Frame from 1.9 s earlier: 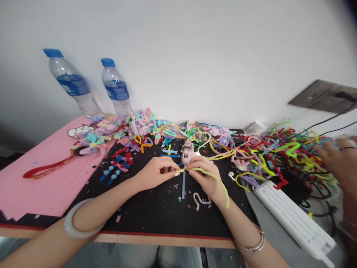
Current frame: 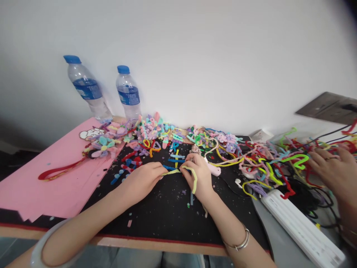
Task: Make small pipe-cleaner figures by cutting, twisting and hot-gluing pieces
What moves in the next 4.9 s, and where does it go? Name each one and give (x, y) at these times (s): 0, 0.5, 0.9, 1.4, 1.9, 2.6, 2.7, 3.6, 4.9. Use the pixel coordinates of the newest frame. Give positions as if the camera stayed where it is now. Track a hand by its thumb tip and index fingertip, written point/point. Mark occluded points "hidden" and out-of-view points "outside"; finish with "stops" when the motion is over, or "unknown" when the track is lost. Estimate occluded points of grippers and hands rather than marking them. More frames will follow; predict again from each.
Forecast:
long pale yellow pipe cleaner: (188, 169) (187, 169) (187, 168) (185, 173) (182, 175) (190, 174) (191, 174) (198, 177) (185, 136)
pale pink hot glue gun: (206, 165) (206, 165) (206, 165) (206, 165) (206, 165) (206, 165) (206, 165) (206, 165) (206, 156)
left hand: (162, 174)/(169, 177) (160, 179)/(164, 180) (162, 181)/(166, 179) (158, 181)/(162, 180) (159, 179)/(163, 176) (177, 170)/(177, 170) (177, 169)/(176, 169) (175, 170)/(177, 173) (170, 158)/(171, 157)
right hand: (183, 167)/(181, 169) (182, 166)/(180, 168) (182, 164)/(181, 168) (183, 168)/(182, 173) (181, 172)/(179, 175) (185, 170)/(181, 170) (185, 170)/(181, 169) (183, 170)/(179, 172) (207, 165)/(205, 159)

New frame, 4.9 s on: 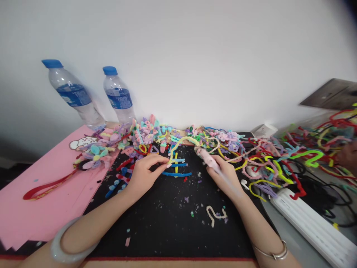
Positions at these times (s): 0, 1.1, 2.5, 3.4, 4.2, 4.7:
long pale yellow pipe cleaner: (183, 138) (195, 157) (196, 157) (197, 159) (205, 181) (202, 185)
pale pink hot glue gun: (208, 158) (206, 171) (207, 171) (202, 162) stops
left hand: (168, 163)/(169, 163) (172, 173)/(174, 173) (171, 172)/(174, 172) (174, 175)/(178, 176) (177, 179)/(182, 182) (177, 177)/(180, 178)
right hand: (209, 167)/(207, 160) (205, 177)/(204, 181) (207, 177)/(207, 183) (206, 174)/(209, 153) (196, 179)/(193, 181) (194, 182)/(192, 183)

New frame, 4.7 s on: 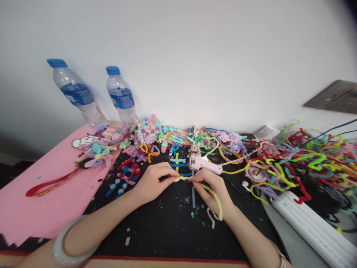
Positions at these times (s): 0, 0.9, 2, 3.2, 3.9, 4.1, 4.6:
long pale yellow pipe cleaner: (203, 185) (199, 183) (198, 182) (197, 181) stops

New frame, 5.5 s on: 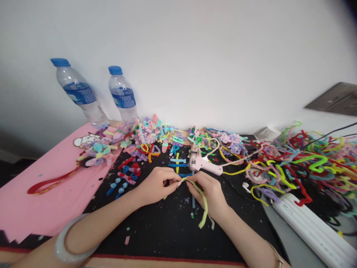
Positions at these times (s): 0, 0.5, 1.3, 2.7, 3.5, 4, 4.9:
long pale yellow pipe cleaner: (194, 184) (193, 185) (193, 185) (177, 158) (177, 157) (160, 138) (189, 163)
red and yellow handled scissors: hidden hidden hidden (227, 149) (236, 122) (241, 139) (197, 172)
left hand: (179, 182)/(183, 185) (179, 182)/(182, 186) (179, 183)/(181, 188) (173, 166)/(174, 165) (174, 166)/(175, 167) (171, 160)/(174, 160) (170, 164)/(172, 163)
right hand: (190, 182)/(187, 182) (190, 183)/(187, 182) (190, 182)/(187, 184) (233, 153)/(236, 147) (253, 126)/(245, 122) (242, 145)/(251, 147) (197, 178)/(203, 175)

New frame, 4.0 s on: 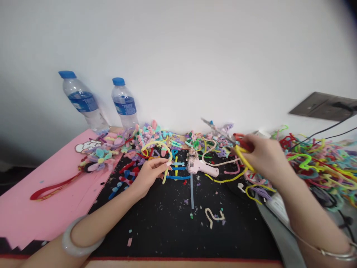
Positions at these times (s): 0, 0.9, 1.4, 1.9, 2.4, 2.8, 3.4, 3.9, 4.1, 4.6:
long pale yellow pipe cleaner: (160, 143) (188, 166) (188, 166) (187, 169) (199, 165) (202, 147) (204, 142) hidden hidden hidden
red and yellow handled scissors: (233, 142) (195, 174) (193, 175) (193, 176) (201, 171) (202, 150) (205, 127) (195, 142) (189, 147) (189, 142)
left hand: (171, 163)/(173, 163) (170, 166)/(172, 166) (170, 167)/(172, 167) (170, 166)/(171, 167) (168, 163)/(169, 164) (168, 163)/(169, 164) (171, 167)/(174, 167) (166, 161)/(169, 161) (168, 161)/(171, 162) (165, 157)/(167, 157)
right hand: (234, 148)/(243, 149) (195, 180)/(201, 177) (192, 181)/(200, 181) (193, 181)/(202, 184) (198, 173)/(207, 177) (207, 154)/(212, 152) (212, 125)/(209, 124) (205, 140)/(200, 137) (200, 145)/(194, 141) (198, 142)/(193, 138)

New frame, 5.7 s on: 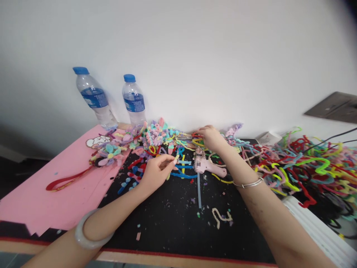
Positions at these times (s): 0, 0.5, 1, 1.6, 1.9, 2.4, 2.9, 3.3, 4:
long pale yellow pipe cleaner: hidden (184, 138) (182, 136) (188, 126) (193, 121) (209, 167) (212, 173) stops
short pale yellow pipe cleaner piece: (174, 162) (182, 177) (179, 181) (179, 183) (179, 182) stops
left hand: (176, 162)/(178, 163) (180, 179)/(176, 185) (177, 183)/(170, 187) (177, 184)/(171, 189) (176, 185)/(168, 188) (175, 183)/(171, 186) (176, 181)/(177, 181) stops

